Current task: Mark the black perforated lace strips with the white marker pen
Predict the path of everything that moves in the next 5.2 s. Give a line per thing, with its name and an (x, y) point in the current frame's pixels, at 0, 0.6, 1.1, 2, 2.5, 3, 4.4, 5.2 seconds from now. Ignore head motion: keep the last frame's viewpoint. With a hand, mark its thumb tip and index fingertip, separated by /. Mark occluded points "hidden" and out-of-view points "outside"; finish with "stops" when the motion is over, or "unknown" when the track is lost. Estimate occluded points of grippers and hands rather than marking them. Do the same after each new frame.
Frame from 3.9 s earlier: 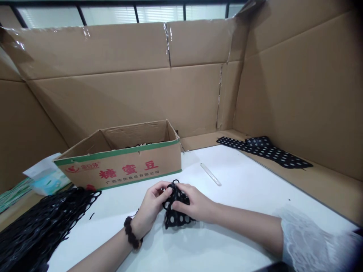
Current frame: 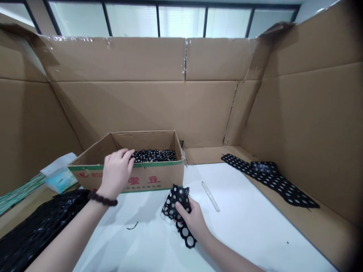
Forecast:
black perforated lace strip: (178, 209) (184, 209) (189, 164) (176, 168) (179, 175) (177, 179) (179, 181) (174, 185)
left hand: (135, 162)/(136, 155) (175, 196)/(175, 198) (130, 142)/(130, 138) (167, 155)/(169, 154) (167, 156)/(169, 147) (173, 161)/(177, 159) (110, 138)/(108, 135) (172, 167)/(173, 162)
right hand: (178, 202)/(177, 204) (178, 195)/(176, 197) (188, 157)/(185, 159) (176, 160)/(172, 162) (179, 157)/(178, 162) (176, 164)/(171, 167) (182, 163)/(187, 170) (176, 166)/(174, 172)

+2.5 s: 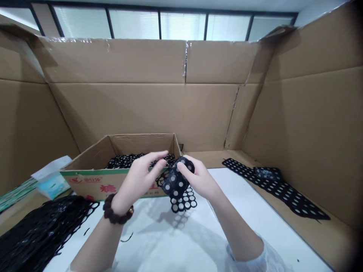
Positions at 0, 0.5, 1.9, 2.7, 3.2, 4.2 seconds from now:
black perforated lace strip: (178, 182) (176, 187) (178, 190) (172, 195) (164, 185) (169, 179)
left hand: (165, 161)/(168, 151) (172, 168)/(177, 164) (105, 142)/(104, 138) (171, 175)/(172, 168) (148, 153)/(152, 154) (161, 166)/(165, 157)
right hand: (179, 163)/(178, 168) (175, 171)/(170, 173) (181, 170)/(187, 177) (175, 174)/(173, 180) (174, 175)/(171, 182) (166, 165)/(163, 165)

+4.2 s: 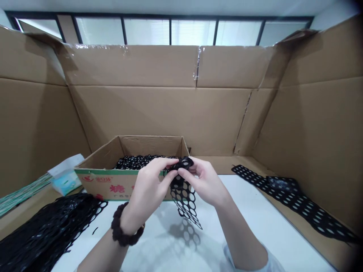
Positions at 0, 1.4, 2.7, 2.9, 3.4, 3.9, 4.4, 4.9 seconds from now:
black perforated lace strip: (183, 184) (182, 179) (187, 173) (185, 168) (181, 174) (177, 186) (179, 187) (176, 193)
left hand: (174, 170)/(178, 161) (175, 167)/(178, 159) (176, 169)/(179, 161) (175, 167)/(177, 161) (117, 144)/(116, 136) (174, 166)/(177, 154) (175, 168)/(180, 160) (174, 168)/(179, 164)
right hand: (179, 170)/(176, 169) (179, 165)/(181, 160) (181, 166)/(185, 154) (179, 168)/(183, 155) (179, 173)/(180, 161) (173, 180)/(170, 169) (179, 165)/(179, 170) (179, 167)/(178, 174)

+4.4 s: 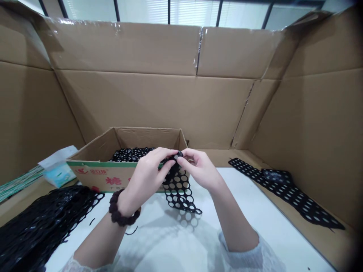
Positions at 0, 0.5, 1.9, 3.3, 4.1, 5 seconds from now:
black perforated lace strip: (178, 180) (174, 186) (177, 176) (187, 184) (182, 189) (180, 189)
left hand: (173, 161)/(179, 153) (172, 161)/(178, 157) (167, 158)/(169, 144) (111, 134)/(119, 131) (168, 165)/(176, 157) (112, 132)/(120, 132)
right hand: (177, 158)/(177, 163) (177, 159)/(176, 167) (178, 163)/(177, 156) (181, 167)/(184, 168) (173, 170)/(169, 168) (174, 171)/(177, 171)

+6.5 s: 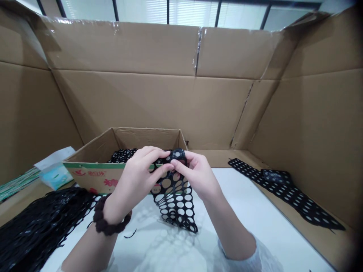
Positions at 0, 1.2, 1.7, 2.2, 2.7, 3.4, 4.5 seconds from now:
black perforated lace strip: (174, 189) (170, 191) (181, 194) (179, 203) (177, 211) (191, 175) (153, 192)
left hand: (171, 164)/(170, 155) (153, 149)/(156, 154) (133, 140)/(132, 136) (172, 168)/(175, 156) (165, 162)/(169, 166) (134, 141)/(140, 132) (100, 169)/(96, 174)
right hand: (172, 162)/(169, 162) (169, 166)/(169, 168) (182, 158)/(178, 162) (174, 165)/(173, 176) (170, 174)/(181, 186) (206, 153)/(197, 153) (200, 182)/(205, 180)

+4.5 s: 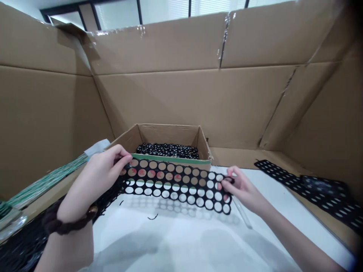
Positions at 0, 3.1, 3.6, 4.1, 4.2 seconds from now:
black perforated lace strip: (281, 175) (314, 186) (342, 201) (247, 222) (241, 227)
right hand: (222, 179)/(227, 177) (353, 209)/(357, 211) (350, 182)/(343, 189) (238, 215)/(245, 216) (236, 228)/(244, 227)

